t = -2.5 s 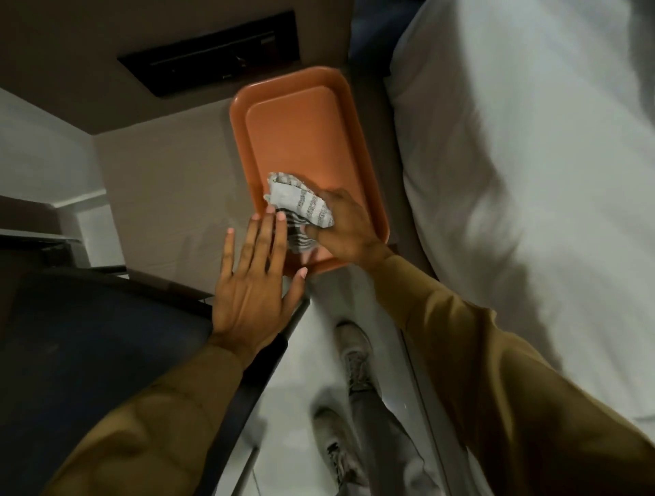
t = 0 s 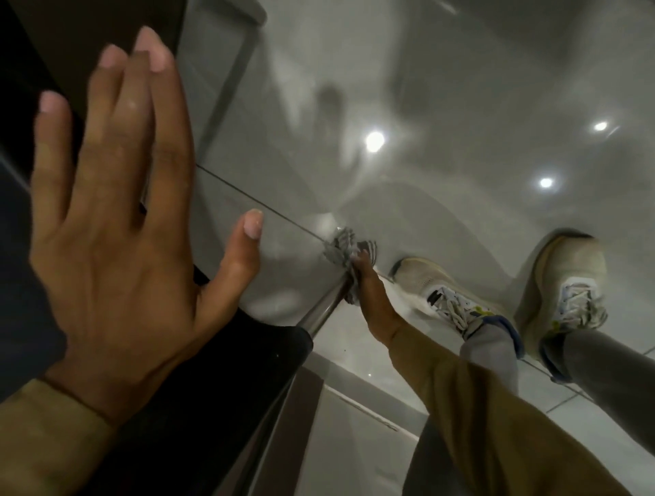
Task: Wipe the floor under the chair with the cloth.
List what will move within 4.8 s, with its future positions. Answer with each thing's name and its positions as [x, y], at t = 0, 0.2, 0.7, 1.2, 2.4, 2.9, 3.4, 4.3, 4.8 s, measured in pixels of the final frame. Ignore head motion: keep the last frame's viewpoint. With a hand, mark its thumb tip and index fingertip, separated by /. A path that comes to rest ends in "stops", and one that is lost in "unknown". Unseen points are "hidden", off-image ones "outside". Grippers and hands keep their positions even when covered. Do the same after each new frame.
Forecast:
black and white checkered cloth: [350, 256] [320, 295] [325, 292] [325, 266] [324, 283] [329, 262] [336, 264] [310, 289] outside
left hand: [239, 208]/[146, 107] [237, 207]/[149, 88] [236, 192]/[140, 64] [229, 191]/[131, 62] [229, 194]/[110, 54] [225, 194]/[110, 57] [228, 193]/[112, 53] [228, 191]/[115, 36] unknown
right hand: [354, 253]/[345, 248] [308, 319]/[284, 310] [313, 301]/[299, 289] [331, 268]/[323, 256] [320, 302]/[310, 284] [332, 267]/[325, 248] [338, 262]/[339, 246] [329, 292]/[315, 279] outside

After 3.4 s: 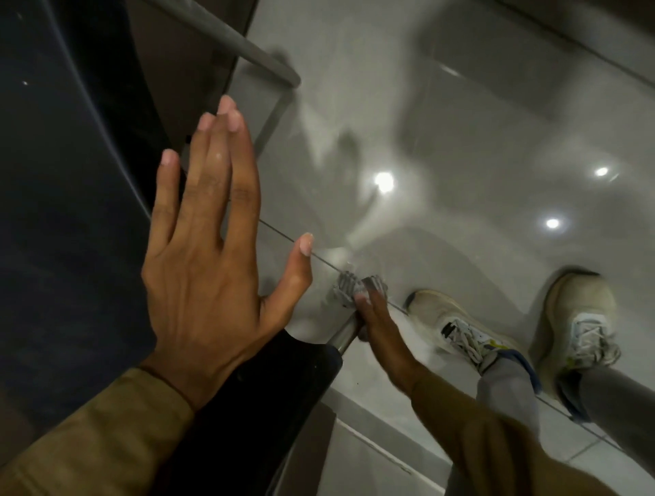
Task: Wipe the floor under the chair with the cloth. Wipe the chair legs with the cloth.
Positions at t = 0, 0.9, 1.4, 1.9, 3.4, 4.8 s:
black and white checkered cloth: [359, 291] [341, 311] [373, 62] outside outside [229, 13]
left hand: [297, 223]/[227, 124] [297, 222]/[232, 113] outside outside outside outside
right hand: [361, 289]/[360, 276] [358, 314]/[344, 302] [395, 64]/[369, 65] outside outside outside/[246, 3]

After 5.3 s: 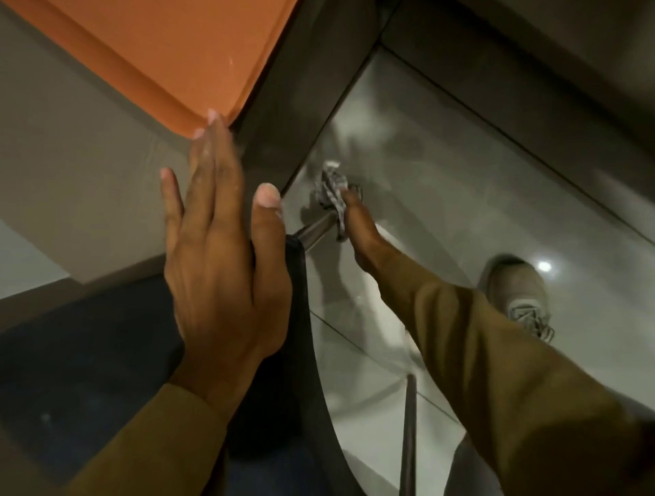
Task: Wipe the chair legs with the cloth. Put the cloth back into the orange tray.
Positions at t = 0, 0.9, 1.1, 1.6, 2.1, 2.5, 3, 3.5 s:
black and white checkered cloth: [336, 194] [306, 209] [303, 205] [303, 214] [328, 191] [316, 201] [296, 195] [283, 88]
left hand: [252, 190]/[215, 122] [248, 190]/[215, 124] [251, 188]/[217, 123] [252, 193]/[221, 123] [254, 190]/[225, 124] [251, 193]/[221, 126] [247, 186]/[202, 115] [83, 60]/[158, 71]
right hand: [339, 186]/[335, 183] [318, 201]/[309, 184] [315, 207]/[305, 181] [309, 228]/[301, 188] [335, 186]/[333, 178] [332, 206]/[325, 194] [311, 216]/[292, 215] outside

